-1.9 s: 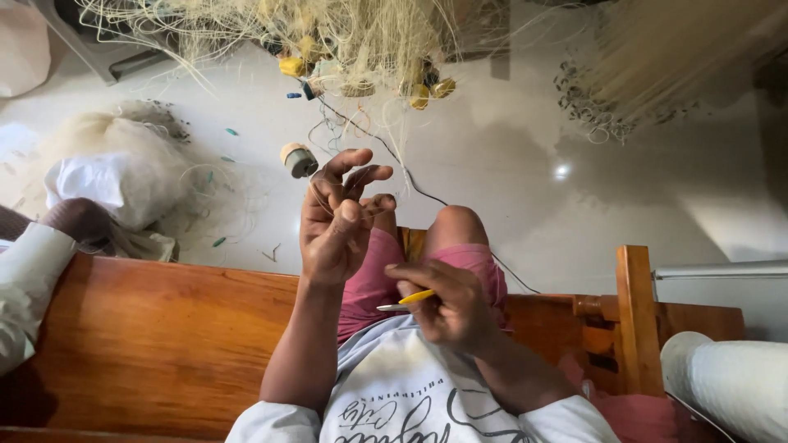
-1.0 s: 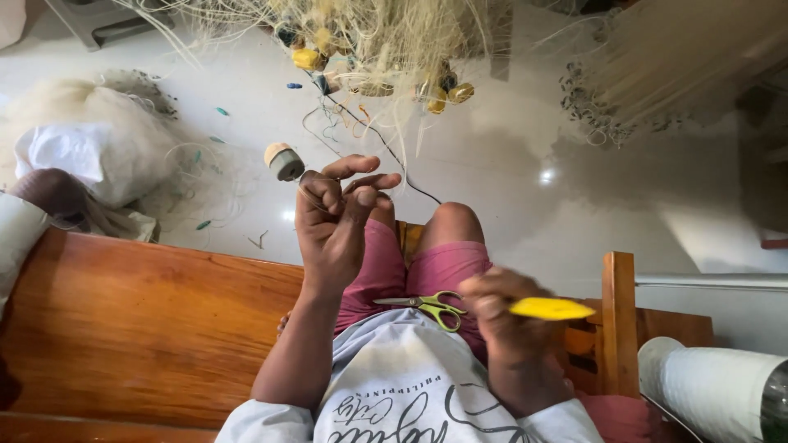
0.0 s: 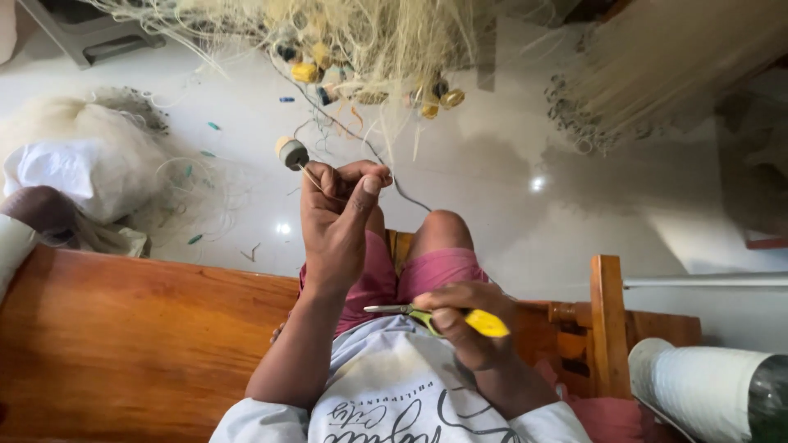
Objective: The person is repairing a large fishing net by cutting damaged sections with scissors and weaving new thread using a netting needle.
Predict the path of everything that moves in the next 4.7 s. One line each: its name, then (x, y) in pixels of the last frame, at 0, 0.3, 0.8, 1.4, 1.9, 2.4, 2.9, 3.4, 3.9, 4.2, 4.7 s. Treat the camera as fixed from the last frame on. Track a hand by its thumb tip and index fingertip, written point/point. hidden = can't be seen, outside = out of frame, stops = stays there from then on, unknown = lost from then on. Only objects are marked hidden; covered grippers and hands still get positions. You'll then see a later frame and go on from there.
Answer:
yellow netting needle: (483, 322) (547, 271) (477, 296) (442, 305) (432, 309) (416, 319) (403, 132) (383, 146) (591, 194) (497, 219) (447, 320)
beige and gray net float: (292, 153) (287, 154) (345, 138) (276, 140) (269, 134) (262, 147) (255, 138) (292, 136) (321, 133) (320, 128) (332, 141)
pale nylon fishing net: (363, 43) (361, 30) (371, 23) (365, 19) (362, 17) (363, 22) (349, 23) (363, 19) (375, 35) (388, 48) (395, 57)
left hand: (373, 179)/(335, 193) (374, 176)/(332, 190) (372, 164)/(376, 157) (326, 160)/(321, 159) (330, 150)/(326, 161) (367, 171)/(325, 173) (310, 139)/(317, 162) (352, 138)/(359, 164) (378, 137)/(384, 150) (374, 134)/(386, 150) (397, 158)/(387, 176)
right hand: (434, 315)/(418, 299) (488, 266)/(476, 256) (430, 291)/(415, 283) (415, 289)/(395, 278) (410, 294)/(388, 277) (410, 319)/(377, 274) (413, 126)/(413, 106) (397, 155)/(390, 109) (571, 220)/(557, 199) (489, 235)/(496, 210) (426, 311)/(410, 300)

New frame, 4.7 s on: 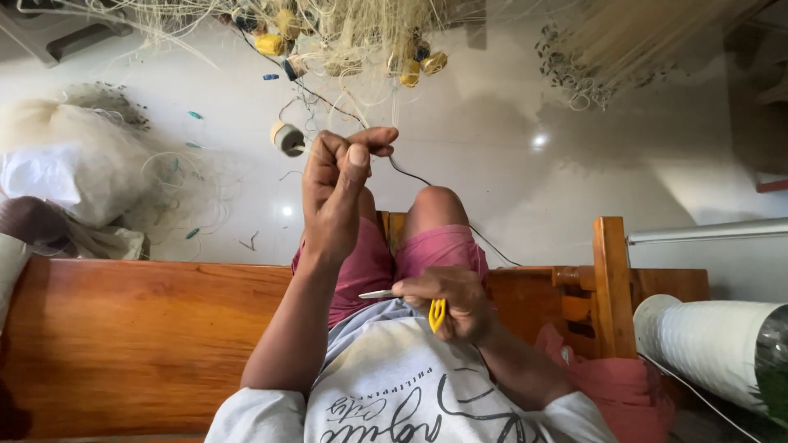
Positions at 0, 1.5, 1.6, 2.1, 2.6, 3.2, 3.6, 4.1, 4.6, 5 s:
yellow netting needle: (437, 314) (607, 192) (517, 177) (505, 282) (481, 212) (338, 190) (283, 178) (212, 186) (308, 194) (305, 193)
green-handled scissors: (389, 294) (389, 294) (389, 294) (389, 294) (389, 294) (389, 294) (409, 291) (415, 287) (476, 143) (444, 124)
beige and gray net float: (287, 138) (304, 138) (296, 137) (311, 137) (276, 139) (264, 151) (210, 131) (124, 136) (235, 146) (230, 147)
pale nylon fishing net: (345, 32) outside outside outside outside outside outside outside outside outside
left hand: (362, 149)/(355, 170) (392, 133)/(374, 156) (395, 137)/(367, 158) (412, 135)/(380, 162) (377, 173)/(338, 166) (320, 162)/(332, 163) (257, 144)/(272, 146) (182, 153)/(207, 161) (293, 161)/(315, 169) (291, 159)/(313, 168)
right hand: (414, 306)/(397, 296) (560, 217)/(558, 196) (501, 208)/(504, 187) (464, 275)/(453, 264) (461, 224)/(457, 205) (364, 218)/(387, 183) (421, 292)/(412, 283) (441, 300)/(424, 273) (493, 154)/(490, 118) (476, 126)/(454, 89)

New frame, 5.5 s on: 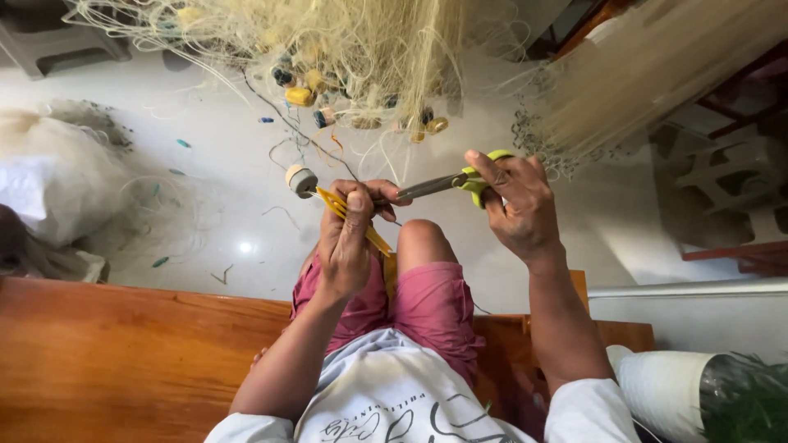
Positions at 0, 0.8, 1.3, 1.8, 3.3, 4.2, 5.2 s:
yellow netting needle: (355, 220) (391, 240) (375, 212) (449, 201) (759, 227) (638, 197) (649, 220)
green-handled scissors: (461, 181) (488, 194) (481, 232) (416, 347) stops
beige and gray net float: (302, 180) (340, 203) (325, 179) (404, 185) (572, 188) (518, 172) (510, 182)
pale nylon fishing net: (351, 52) (397, 84) (390, 64) (373, 31) (388, 19) (396, 27) (408, 26)
left hand: (355, 194)/(371, 202) (393, 217)/(405, 223) (378, 183)/(391, 189) (470, 199)/(483, 196) (352, 116)/(368, 107) (356, 232)/(366, 216) (576, 205)/(591, 184)
right hand: (483, 182)/(467, 155) (508, 191)/(499, 169) (495, 247)/(489, 221) (470, 292)/(463, 298) (779, 195)/(759, 188) (641, 168)/(629, 164) (644, 199)/(628, 182)

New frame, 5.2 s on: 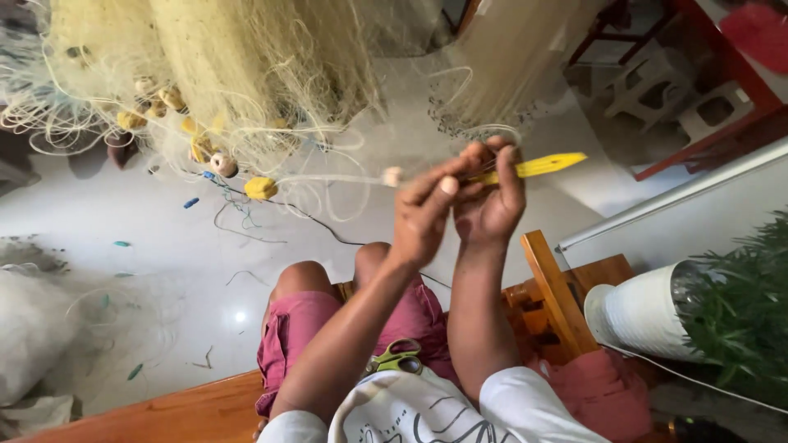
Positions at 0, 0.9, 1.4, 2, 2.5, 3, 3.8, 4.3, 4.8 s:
yellow netting needle: (523, 170) (546, 186) (557, 189) (543, 184) (575, 166) (461, 197) (530, 185) (517, 188) (515, 176)
beige and gray net float: (393, 177) (467, 165) (500, 123) (488, 118) (481, 136) hidden hidden hidden hidden
yellow net float: (260, 188) (281, 249) (279, 259) (264, 268) (307, 262) (423, 221) (496, 189) (485, 194) (450, 142)
beige and dark blue net float: (223, 164) (249, 216) (217, 224) (210, 210) (230, 193) (217, 196) (223, 169) (221, 183) (195, 190)
pale nylon fishing net: (222, 68) (253, 92) (265, 85) (255, 82) (225, 114) (233, 99) (229, 92) (240, 102) (226, 112)
left hand: (449, 180)/(457, 155) (317, 242)/(319, 222) (302, 253)/(279, 246) (268, 268)/(256, 250) (330, 267)/(302, 254) (442, 233)/(423, 213) (322, 216)/(323, 202) (330, 261)/(315, 250) (401, 243)/(379, 251)
right hand: (511, 153)/(494, 141) (551, 162)/(546, 157) (559, 166)/(554, 161) (539, 162)/(536, 159) (582, 142)/(576, 137) (465, 195)/(424, 187) (525, 158)/(512, 154) (510, 162)/(498, 160) (516, 154)/(498, 157)

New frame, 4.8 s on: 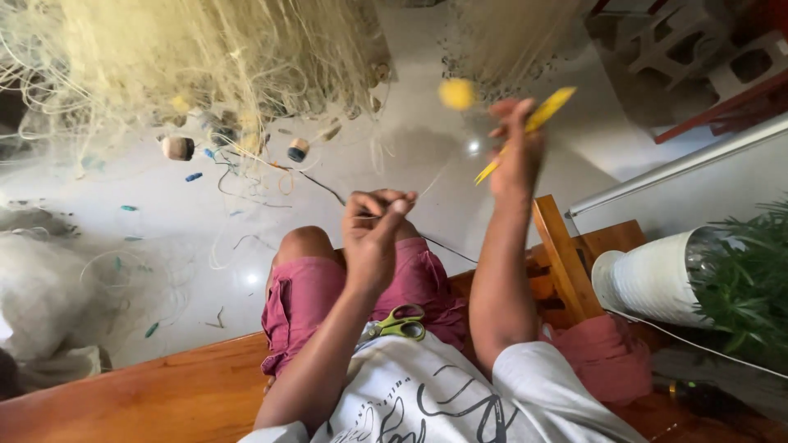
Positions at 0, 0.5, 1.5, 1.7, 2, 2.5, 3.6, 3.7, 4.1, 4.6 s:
yellow netting needle: (527, 133) (520, 166) (520, 171) (533, 169) (444, 201) (550, 168) (530, 155) (523, 153) (420, 203) (461, 189)
yellow net float: (457, 94) (462, 112) (490, 100) (490, 113) (408, 69) (408, 135) (338, 124) stops
beige and dark blue net float: (177, 148) (167, 127) (196, 196) (223, 209) (305, 197) (308, 139) (360, 199) (365, 209) (371, 223) (335, 216)
pale nylon fishing net: (209, 62) (212, 35) (229, 56) (238, 66) (244, 60) (213, 32) (226, 52) (237, 59) (242, 63) (229, 65)
left hand: (403, 205)/(380, 214) (389, 143)/(409, 148) (272, 235)/(289, 221) (310, 241)/(323, 232) (410, 231)/(420, 223) (339, 141)/(356, 119) (371, 206)/(356, 187) (379, 208)/(360, 195) (383, 213)/(370, 213) (339, 207)/(324, 206)
right hand: (530, 107)/(509, 111) (523, 133)/(500, 123) (529, 141)/(515, 137) (540, 136)/(524, 135) (484, 189)/(416, 186) (561, 137)/(543, 123) (551, 122)/(533, 116) (540, 121)/(522, 116) (449, 193)/(385, 184) (457, 158)/(447, 156)

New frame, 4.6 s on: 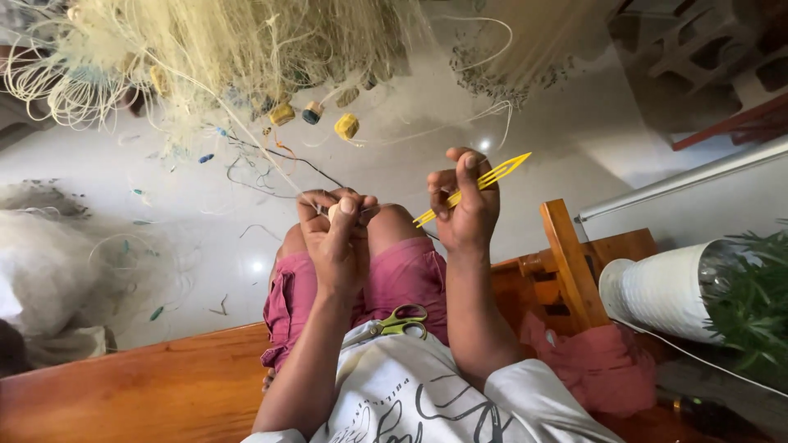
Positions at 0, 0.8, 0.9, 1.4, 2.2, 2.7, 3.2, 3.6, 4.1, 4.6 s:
yellow netting needle: (472, 190) (461, 196) (460, 196) (466, 198) (472, 208) (468, 208) (445, 209) (427, 234) (432, 317) (494, 213)
green-handled scissors: (389, 325) (389, 325) (389, 325) (389, 325) (389, 325) (389, 325) (389, 325) (389, 325) (395, 324) (464, 194)
beige and dark blue net float: (341, 212) (349, 223) (360, 230) (362, 238) (351, 189) (331, 164) (298, 202) (301, 196) (309, 192) (282, 206)
pale nylon fishing net: (240, 52) (237, 70) (245, 74) (255, 75) (253, 66) (253, 52) (246, 62) (242, 54) (226, 56) (217, 66)
left hand: (345, 203)/(330, 201) (359, 220)/(347, 210) (370, 226)/(358, 215) (373, 236)/(356, 230) (352, 208)/(350, 175) (374, 164)/(380, 161) (324, 187)/(333, 184) (354, 193)/(346, 195) (370, 188)/(351, 204) (349, 191)/(325, 213)
right hand: (468, 158)/(458, 155) (456, 167)/(445, 166) (454, 167)/(444, 166) (466, 169)/(455, 168) (463, 182)/(458, 178) (463, 177)/(456, 173) (437, 179)/(431, 177) (410, 239)/(405, 245) (413, 333)/(400, 303) (461, 219)/(474, 180)

